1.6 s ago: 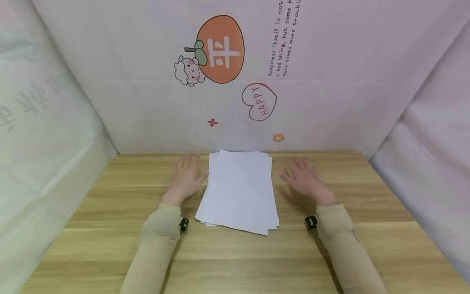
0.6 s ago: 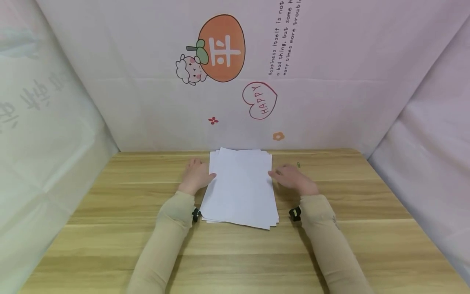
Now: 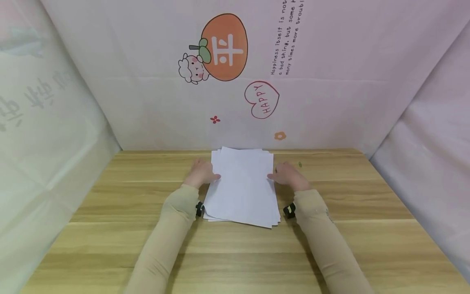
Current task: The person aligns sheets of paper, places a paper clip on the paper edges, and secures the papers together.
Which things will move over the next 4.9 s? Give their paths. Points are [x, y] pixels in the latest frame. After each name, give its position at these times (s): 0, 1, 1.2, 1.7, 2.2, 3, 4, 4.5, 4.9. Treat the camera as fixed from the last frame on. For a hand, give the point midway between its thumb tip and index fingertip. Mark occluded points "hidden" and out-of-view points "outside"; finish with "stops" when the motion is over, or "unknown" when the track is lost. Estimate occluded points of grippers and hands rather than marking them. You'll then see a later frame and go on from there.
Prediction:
right hand: [278, 177] [277, 172] [276, 172] [274, 171] stops

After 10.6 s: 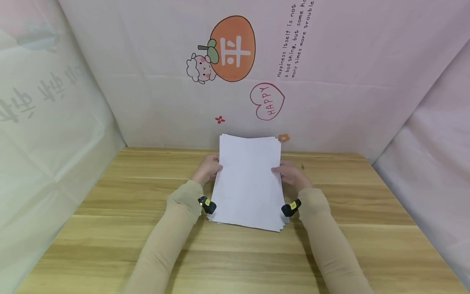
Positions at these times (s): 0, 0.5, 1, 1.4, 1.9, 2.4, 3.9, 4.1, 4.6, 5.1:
stack of white paper sheets: [249, 180] [249, 177] [250, 175] [250, 172] [250, 170] [251, 166] [251, 156] [251, 155] [251, 151] [252, 148]
left hand: [227, 165] [227, 160] [227, 157] [227, 155] [226, 152] [227, 149] [227, 143] [227, 141] [228, 139] [228, 137]
right hand: [276, 168] [277, 163] [279, 161] [278, 159] [279, 156] [280, 152] [284, 142] [284, 140] [285, 137] [285, 134]

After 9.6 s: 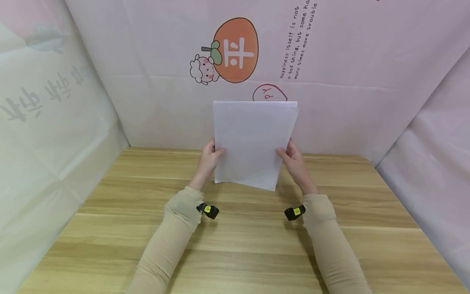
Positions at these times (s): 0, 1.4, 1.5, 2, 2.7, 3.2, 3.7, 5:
left hand: [229, 143] [231, 145] [231, 146] [229, 145] [225, 133] [226, 133] [227, 132] [227, 124]
right hand: [283, 140] [285, 140] [285, 140] [286, 140] [288, 131] [290, 131] [291, 130] [294, 123]

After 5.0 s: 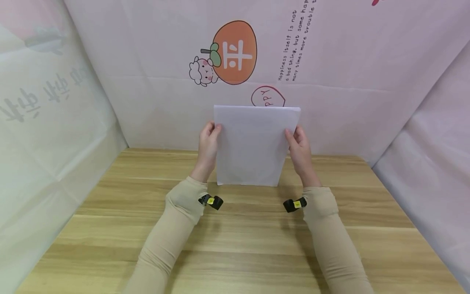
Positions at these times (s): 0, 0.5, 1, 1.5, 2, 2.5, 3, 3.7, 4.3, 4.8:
left hand: [226, 125] [225, 124] [226, 126] [226, 121] [225, 116] [226, 115] [226, 116] [228, 112] [228, 110] [228, 115]
right hand: [292, 125] [292, 124] [293, 125] [296, 121] [296, 118] [297, 116] [298, 116] [299, 114] [299, 112] [298, 117]

